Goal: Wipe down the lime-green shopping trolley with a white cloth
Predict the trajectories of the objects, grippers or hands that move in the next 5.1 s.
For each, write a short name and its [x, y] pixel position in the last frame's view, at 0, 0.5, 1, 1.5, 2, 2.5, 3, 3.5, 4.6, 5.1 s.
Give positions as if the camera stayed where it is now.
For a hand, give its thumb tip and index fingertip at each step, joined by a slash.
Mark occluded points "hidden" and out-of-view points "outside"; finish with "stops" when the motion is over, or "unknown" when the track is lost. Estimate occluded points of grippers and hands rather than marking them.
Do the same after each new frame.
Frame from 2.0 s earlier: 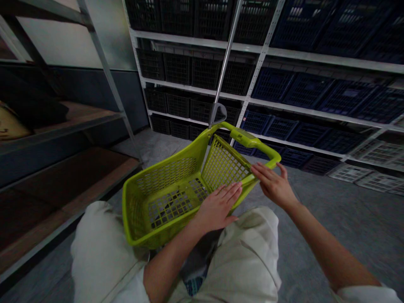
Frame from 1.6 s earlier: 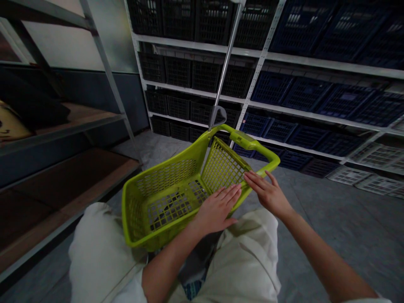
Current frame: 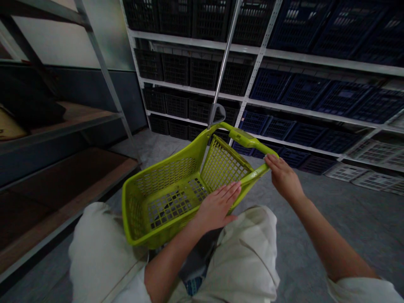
right hand: [271, 171]/[259, 159] [263, 177]/[252, 163] [257, 183]/[244, 169] [253, 184]/[241, 172] [251, 184]/[240, 172] [263, 174]/[256, 161] [273, 166]/[265, 155] [274, 163]/[264, 154] [267, 172]/[257, 159] [258, 180]/[247, 168]

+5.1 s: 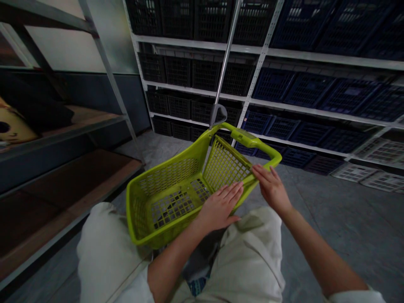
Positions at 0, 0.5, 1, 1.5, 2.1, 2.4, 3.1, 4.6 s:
lime-green shopping trolley: [195, 187] [195, 186] [195, 186] [195, 186] [195, 186] [197, 185] [204, 166] [216, 158]
left hand: [242, 219]/[244, 189] [243, 220]/[243, 188] [242, 219]/[242, 188] [243, 218]/[243, 188] [243, 218]/[243, 188] [241, 212]/[243, 188] [188, 166]/[188, 161] unknown
right hand: [262, 181]/[250, 168] [257, 184]/[244, 173] [254, 184]/[243, 173] [251, 188]/[238, 177] [257, 181]/[245, 172] [281, 161]/[269, 155] [252, 172]/[242, 160] [196, 172]/[192, 159]

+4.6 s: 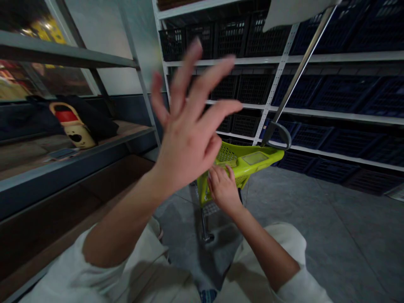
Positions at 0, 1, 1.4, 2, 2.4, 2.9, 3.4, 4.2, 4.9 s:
lime-green shopping trolley: [229, 167] [222, 163] stops
small white cloth: hidden [226, 168] [230, 166] [229, 167] [226, 168] [233, 165] [239, 163] [233, 166] [236, 164]
right hand: [209, 179]/[206, 166] [238, 185]/[228, 167] [241, 183]/[230, 166] [241, 184]/[232, 165] [239, 184]/[231, 166] [242, 184]/[232, 166] stops

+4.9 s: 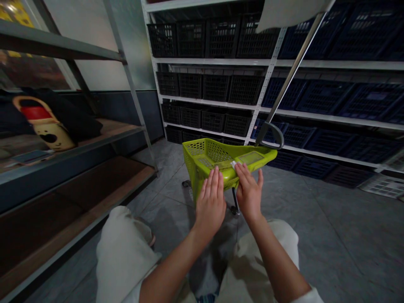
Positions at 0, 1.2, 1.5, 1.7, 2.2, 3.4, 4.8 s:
small white cloth: [234, 165] [225, 169] [232, 165] [230, 167] [235, 166] [234, 164] [221, 171]
right hand: [240, 184]/[232, 165] [236, 188]/[229, 168] [242, 184]/[232, 165] [237, 186]/[230, 167] [243, 186]/[235, 165] [241, 185]/[234, 165] [235, 190]/[226, 171]

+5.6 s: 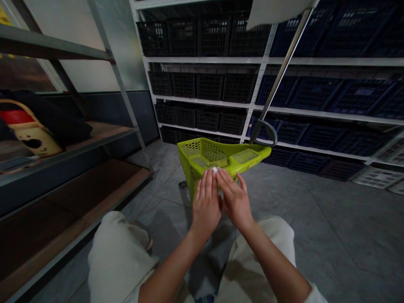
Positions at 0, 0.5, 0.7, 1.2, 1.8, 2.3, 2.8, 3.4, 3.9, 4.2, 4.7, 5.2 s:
lime-green shopping trolley: [214, 164] [214, 163] [215, 164] [214, 163] [213, 164] [213, 164] [210, 169] [204, 171] [206, 170] stops
small white cloth: [215, 170] [230, 164] [216, 171] [223, 167] [214, 170] [224, 167] [241, 166] [215, 175] [244, 165] [225, 172] [248, 165] [225, 171]
left hand: [217, 194]/[216, 172] [218, 194]/[216, 172] [217, 194]/[216, 172] [217, 194]/[216, 173] [217, 194]/[215, 173] [213, 193]/[212, 172] [201, 199]/[193, 178] [210, 200]/[209, 177] [210, 200]/[212, 178] [210, 200]/[213, 177] [212, 199]/[214, 176] [217, 199]/[215, 176]
right hand: [230, 189]/[220, 169] [238, 185]/[228, 165] [231, 189]/[221, 169] [234, 187]/[224, 167] [229, 187]/[219, 168] [235, 185]/[224, 168] [250, 179]/[243, 165] [229, 192]/[225, 173] [244, 188]/[241, 166] [234, 192]/[229, 173] [246, 186]/[245, 166] [235, 190]/[232, 172]

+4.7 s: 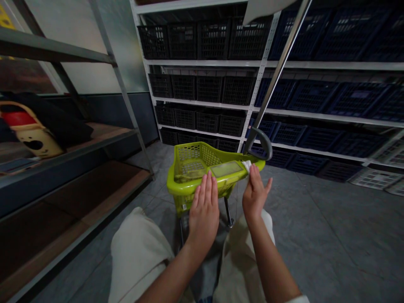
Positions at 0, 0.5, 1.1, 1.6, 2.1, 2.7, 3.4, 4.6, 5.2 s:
small white cloth: [247, 166] [226, 172] [232, 171] [233, 170] [219, 175] [245, 164] [217, 172] [215, 172] [237, 165]
left hand: [213, 200]/[215, 177] [218, 200]/[215, 177] [219, 198]/[215, 177] [222, 198]/[214, 176] [218, 198]/[214, 177] stops
right hand: [246, 186]/[244, 167] [235, 190]/[232, 173] [238, 190]/[233, 173] [229, 188]/[238, 173] [229, 194]/[225, 178] [246, 185]/[245, 167] [231, 193]/[223, 174] [228, 193]/[223, 172] [240, 183]/[237, 166]

